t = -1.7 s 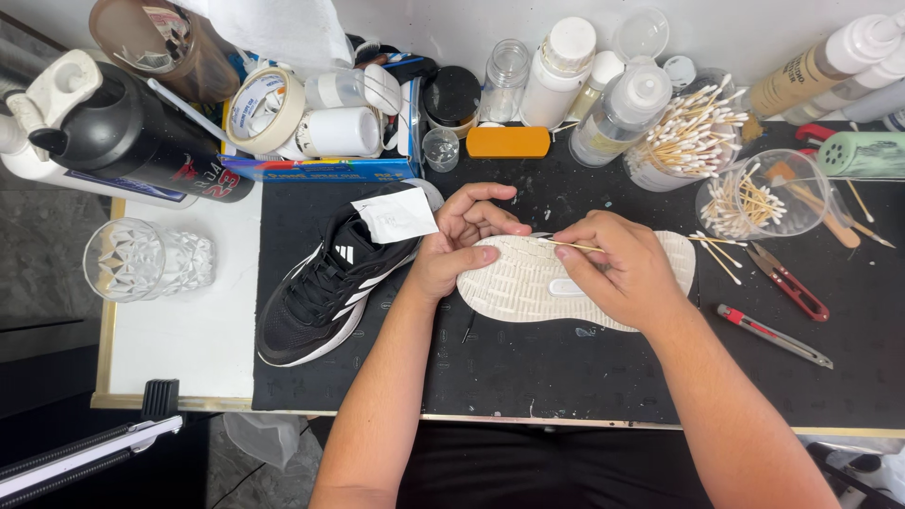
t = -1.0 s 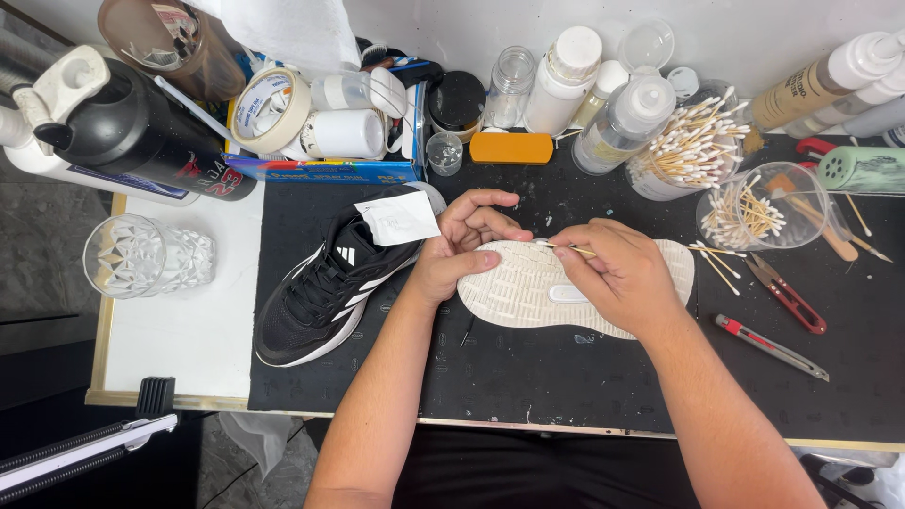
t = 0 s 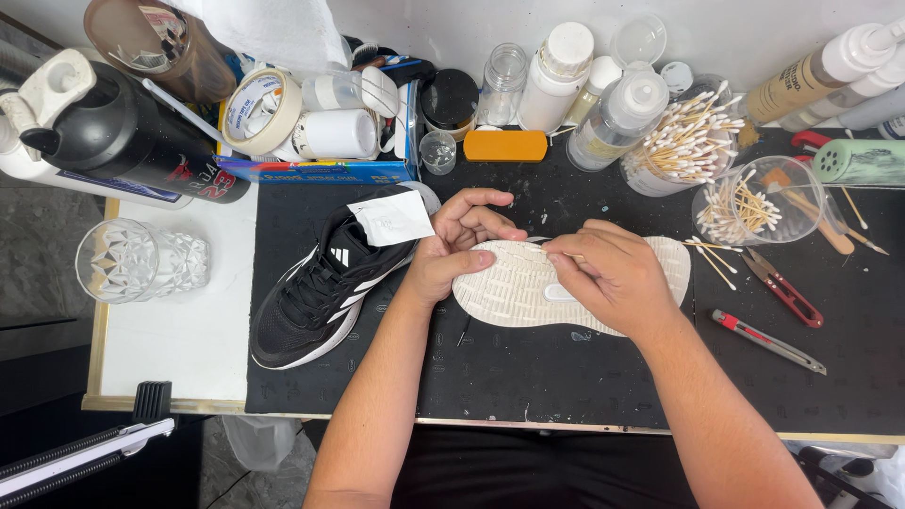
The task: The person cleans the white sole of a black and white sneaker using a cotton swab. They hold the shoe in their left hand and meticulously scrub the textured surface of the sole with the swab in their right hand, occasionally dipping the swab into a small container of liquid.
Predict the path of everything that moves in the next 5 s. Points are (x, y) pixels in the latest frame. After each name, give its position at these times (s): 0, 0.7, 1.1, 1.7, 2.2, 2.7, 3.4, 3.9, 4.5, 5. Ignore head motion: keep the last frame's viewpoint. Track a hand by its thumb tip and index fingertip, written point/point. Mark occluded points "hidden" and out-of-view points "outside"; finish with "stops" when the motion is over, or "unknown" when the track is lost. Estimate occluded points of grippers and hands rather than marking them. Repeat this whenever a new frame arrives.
wooden cotton swab: (563, 254) (562, 259) (563, 255) (562, 260) (561, 261) (564, 244) (697, 108) (562, 252) stops
right hand: (553, 259)/(551, 250) (551, 260)/(551, 253) (553, 260)/(553, 253) (550, 261)/(550, 254) (550, 262)/(550, 255) (565, 245)/(564, 236) (683, 98)/(691, 110) (549, 255)/(553, 250) stops

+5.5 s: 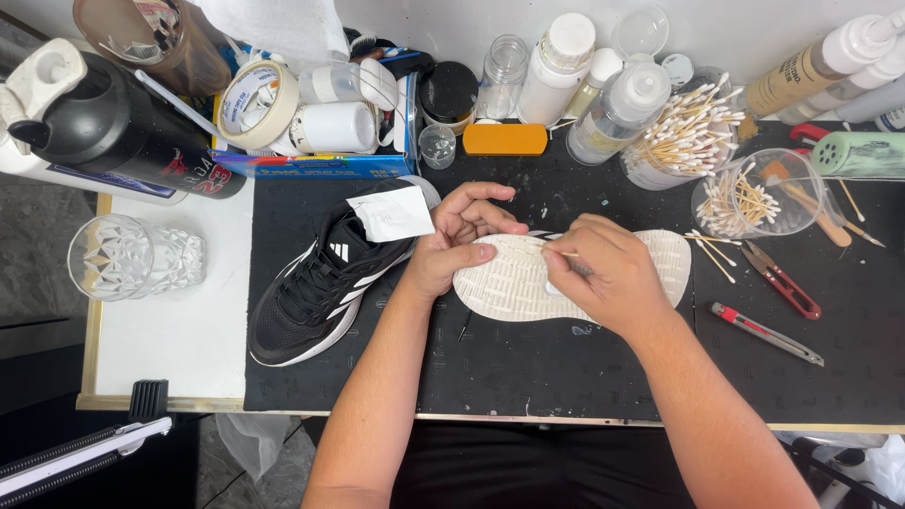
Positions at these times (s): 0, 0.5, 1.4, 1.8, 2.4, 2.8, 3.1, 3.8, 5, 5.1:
wooden cotton swab: (561, 252) (562, 255) (565, 244) (561, 242) (560, 248) (558, 242) (556, 246) (555, 247) (569, 221) (612, 175)
left hand: (493, 254)/(507, 192) (492, 254)/(507, 192) (494, 254)/(507, 192) (493, 254)/(507, 193) (493, 252)/(499, 212) (493, 252)/(486, 231) stops
right hand: (546, 254)/(558, 252) (548, 256)/(558, 254) (549, 246)/(557, 243) (548, 247)/(556, 244) (542, 251)/(552, 247) (543, 248)/(554, 247) (542, 252)/(553, 248) (541, 254)/(552, 250) (566, 226)/(568, 213) (608, 184)/(617, 174)

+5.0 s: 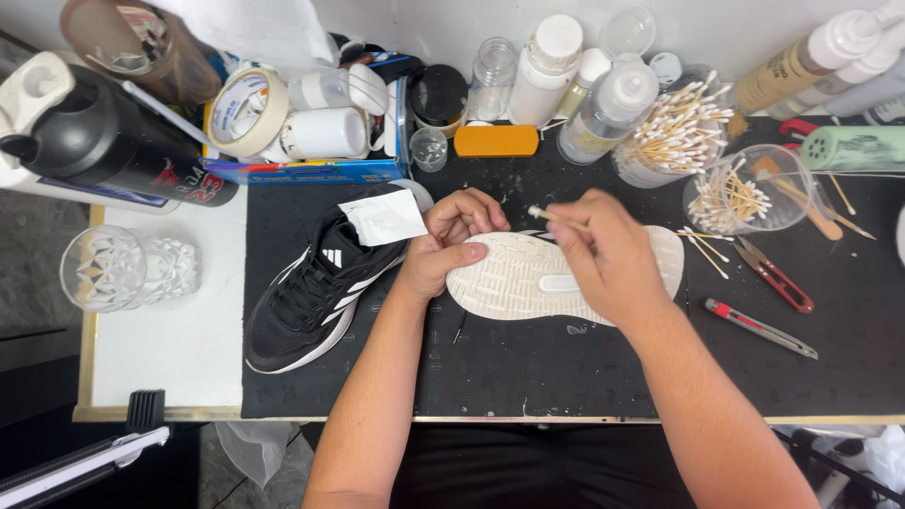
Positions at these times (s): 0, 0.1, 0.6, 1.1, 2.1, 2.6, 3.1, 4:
wooden cotton swab: (560, 219) (602, 172) (682, 98) (545, 241) (543, 243) (540, 243) (535, 249) (533, 234)
left hand: (482, 251)/(480, 232) (482, 249)/(480, 230) (485, 251)/(483, 230) (484, 250)/(480, 231) (482, 251)/(480, 232) (482, 251)/(479, 230) (484, 250)/(480, 231) (442, 219)/(478, 229)
right hand: (557, 224)/(559, 211) (598, 181)/(606, 171) (674, 100)/(682, 102) (533, 246)/(537, 238) (531, 247)/(538, 239) (525, 247)/(534, 241) (524, 257)/(528, 247) (523, 239)/(531, 233)

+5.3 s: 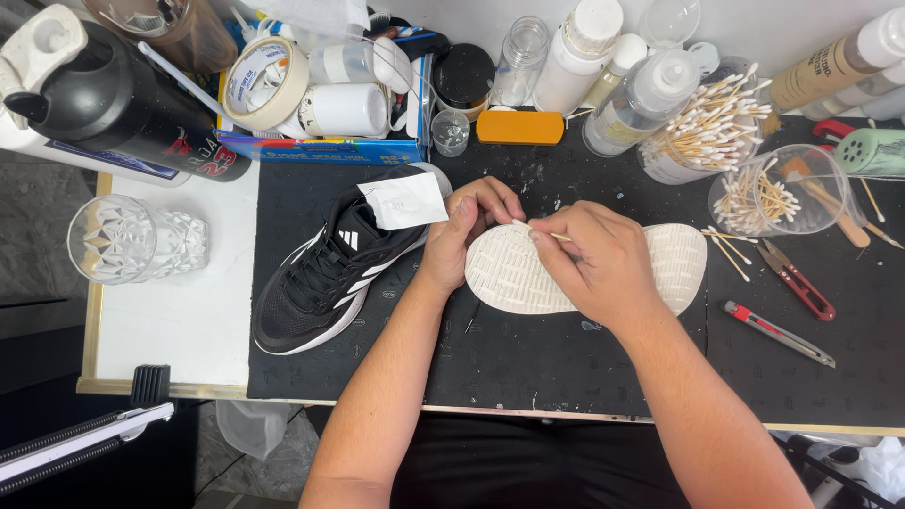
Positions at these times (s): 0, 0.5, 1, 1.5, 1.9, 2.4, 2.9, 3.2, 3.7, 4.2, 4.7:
black sneaker with white textured sole: (580, 270) (578, 271) (578, 272) (588, 278) (594, 272) (573, 305) (565, 295) (506, 276) (502, 282) (504, 286) (505, 292)
wooden cotton swab: (546, 232) (547, 234) (542, 228) (707, 252) (720, 254) (677, 270) (641, 291) (677, 262) (759, 202) (769, 126) (737, 122)
left hand: (464, 200)/(503, 222) (463, 200)/(502, 224) (469, 207)/(503, 224) (508, 241)/(504, 229) (511, 264)/(492, 217) (570, 299)/(444, 247) (593, 306)/(507, 192) (514, 297)/(558, 201) (547, 299)/(555, 216) (542, 315)/(556, 236) (509, 331)/(509, 243)
right hand: (537, 236)/(540, 229) (534, 237)/(540, 232) (537, 234)/(540, 227) (711, 256)/(709, 267) (729, 261)/(717, 263) (685, 271)/(671, 275) (653, 290)/(638, 294) (679, 269)/(673, 271) (748, 209)/(766, 202) (749, 132)/(778, 134) (719, 135)/(746, 128)

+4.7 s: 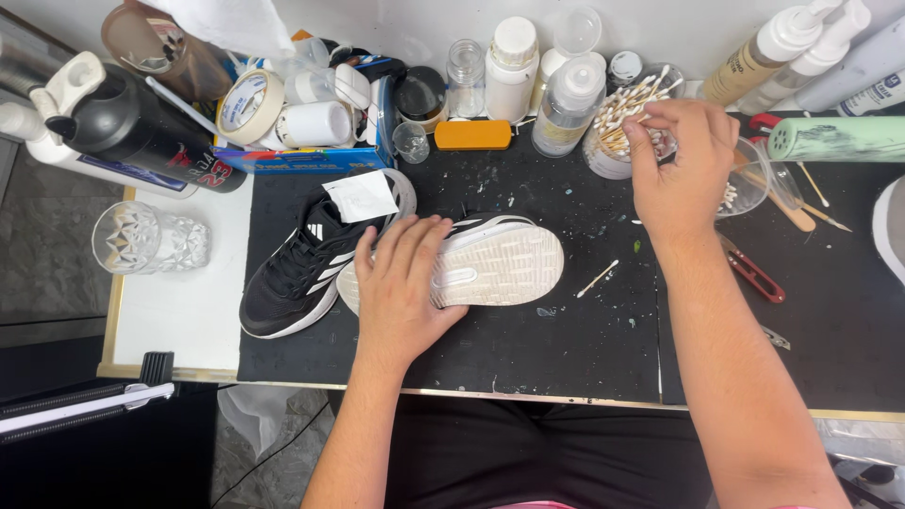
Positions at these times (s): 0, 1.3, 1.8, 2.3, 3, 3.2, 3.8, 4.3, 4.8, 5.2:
black sneaker with white textured sole: (451, 269) (494, 263) (500, 262) (500, 262) (501, 260) (502, 260) (506, 257) (540, 284) (532, 281) (528, 278)
wooden cotton swab: (673, 244) (673, 244) (673, 242) (658, 185) (629, 75) (631, 76) (607, 204) (620, 265) (596, 262) (591, 260)
left hand: (462, 307)/(446, 223) (498, 298)/(491, 234) (491, 299)/(454, 242) (489, 299)/(453, 242) (489, 299)/(451, 241) (488, 301)/(455, 238) (485, 306)/(488, 224) (535, 330)/(543, 239) (500, 305)/(483, 241) (447, 293)/(438, 246)
right hand: (632, 130)/(651, 121) (689, 254)/(690, 253) (674, 254)/(688, 253) (690, 208)/(700, 211) (631, 81)/(633, 74) (629, 82)/(633, 78) (602, 208)/(606, 209) (600, 269)/(615, 265) (581, 266)/(593, 264) (574, 261)/(588, 260)

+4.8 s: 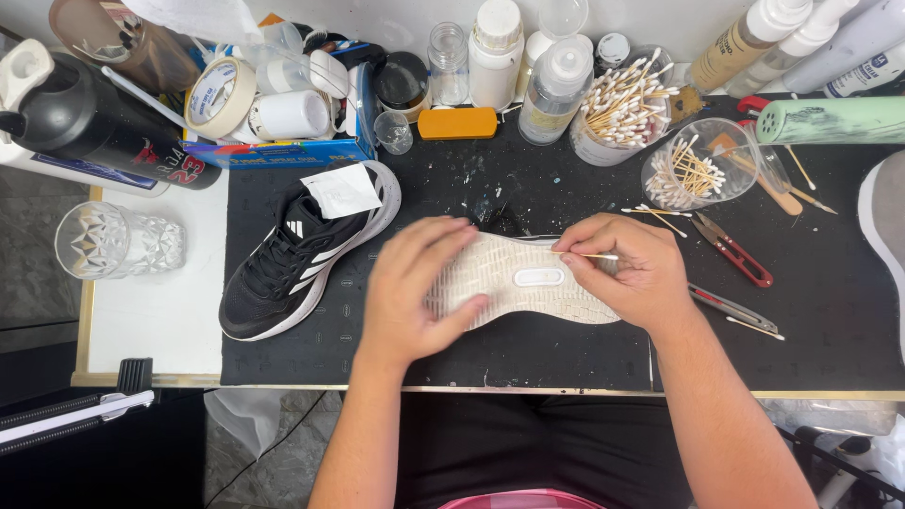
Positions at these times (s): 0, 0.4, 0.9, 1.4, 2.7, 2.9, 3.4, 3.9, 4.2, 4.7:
wooden cotton swab: (583, 254) (578, 253) (577, 253) (576, 258) (609, 244) stops
left hand: (485, 303)/(465, 237) (430, 293)/(419, 242) (437, 289)/(420, 241) (437, 289)/(420, 243) (583, 64)/(572, 29) (574, 61)/(562, 33) (566, 68)/(559, 44) (562, 25)/(571, 1) (558, 17)/outside (550, 36)/(558, 8)
right hand: (568, 258)/(580, 256) (560, 253)/(575, 253) (558, 255)/(572, 255) (557, 259)/(571, 261) (594, 250)/(607, 245) stops

